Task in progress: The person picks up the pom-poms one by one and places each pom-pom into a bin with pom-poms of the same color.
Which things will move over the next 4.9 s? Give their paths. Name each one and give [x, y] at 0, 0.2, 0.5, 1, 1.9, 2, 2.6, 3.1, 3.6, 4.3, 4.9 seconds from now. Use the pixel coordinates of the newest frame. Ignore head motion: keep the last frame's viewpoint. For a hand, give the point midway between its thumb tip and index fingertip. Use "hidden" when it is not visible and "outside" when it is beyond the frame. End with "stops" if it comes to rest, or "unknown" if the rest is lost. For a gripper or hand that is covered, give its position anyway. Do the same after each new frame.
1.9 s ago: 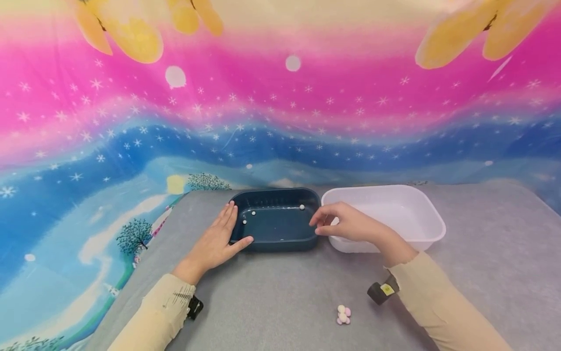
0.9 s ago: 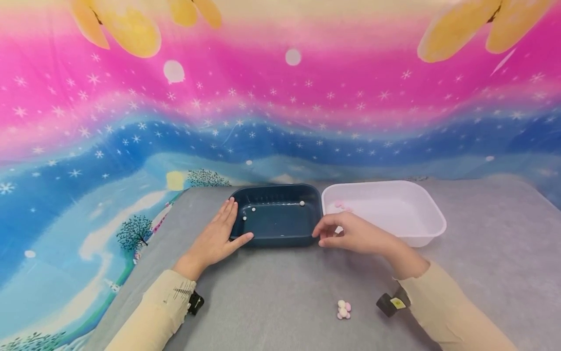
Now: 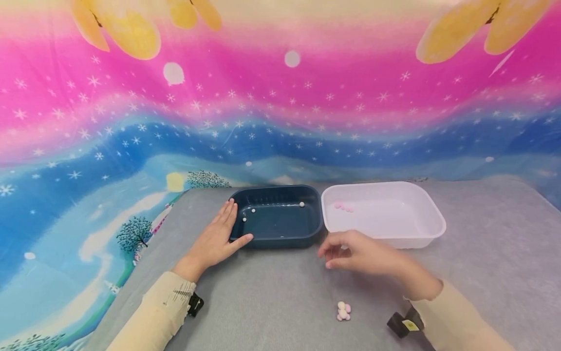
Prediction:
right hand: [326, 264] [327, 269] [329, 276] [334, 287] [340, 308] [340, 309] [345, 314] [346, 315] [345, 312] [346, 306] [342, 305]

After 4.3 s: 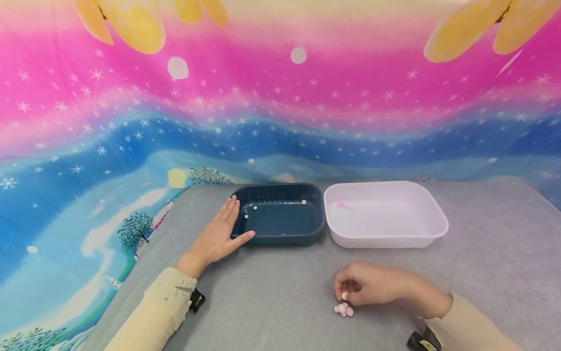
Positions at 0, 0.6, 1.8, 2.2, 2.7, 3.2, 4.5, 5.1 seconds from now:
white pom-pom: [345, 295] [341, 296] [331, 292] [326, 289] [320, 287] [314, 283] [303, 267] [303, 259]
right hand: [348, 304] [345, 303] [333, 299] [328, 296] [321, 293] [316, 289] [305, 272] [305, 264]

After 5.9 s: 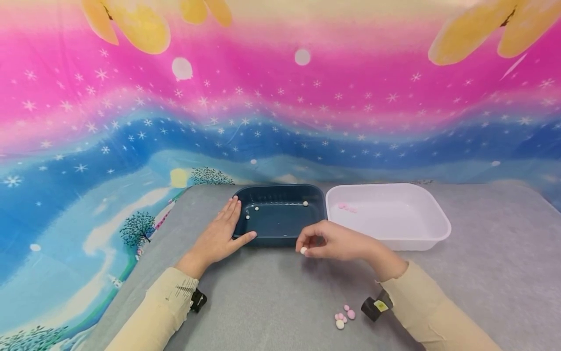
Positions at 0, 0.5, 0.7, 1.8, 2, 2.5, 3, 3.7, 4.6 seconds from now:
white pom-pom: [303, 251] [304, 238] [304, 231] [306, 220] [305, 219] [292, 223] stops
right hand: [304, 256] [304, 244] [304, 236] [305, 222] [305, 220] [308, 213] [315, 213] [331, 230] [339, 267]

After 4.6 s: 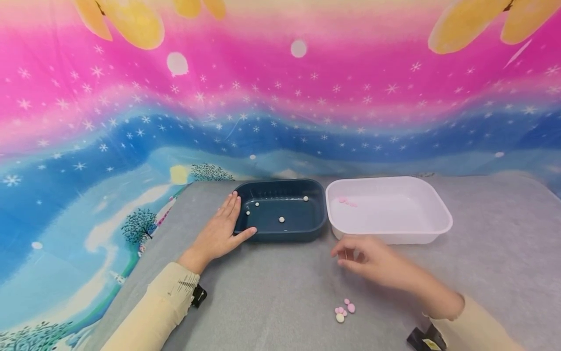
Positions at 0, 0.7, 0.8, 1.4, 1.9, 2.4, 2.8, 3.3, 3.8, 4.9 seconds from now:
white pom-pom: [340, 318] [340, 318] [340, 318] [340, 318] [339, 318] [345, 322] [345, 321] [341, 317] [338, 306] [335, 302]
right hand: [338, 262] [337, 293] [337, 298] [339, 319] [344, 326] [351, 329] [351, 329] [347, 326] [340, 313] [337, 311]

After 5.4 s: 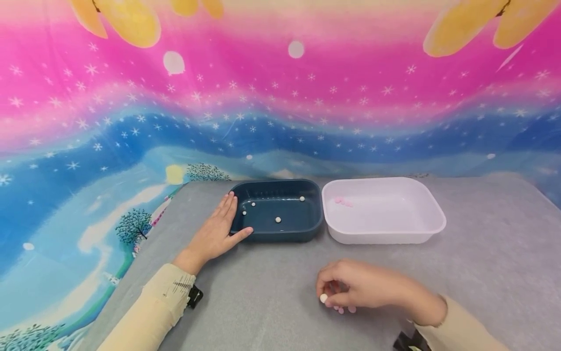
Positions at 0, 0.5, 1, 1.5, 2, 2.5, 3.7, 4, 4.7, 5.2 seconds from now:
white pom-pom: [323, 297] [318, 287] [313, 274] [310, 264] [306, 252] [303, 242] [296, 216] [297, 214] [285, 207] [276, 201]
right hand: [327, 306] [320, 296] [316, 280] [313, 270] [309, 258] [305, 248] [298, 220] stops

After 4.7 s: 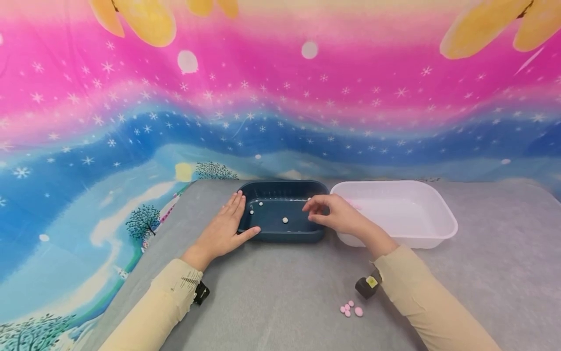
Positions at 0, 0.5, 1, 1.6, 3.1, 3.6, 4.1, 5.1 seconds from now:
right hand: [309, 217] [309, 218] [312, 221] [316, 226] [356, 234] [376, 229] [405, 228] [432, 214]

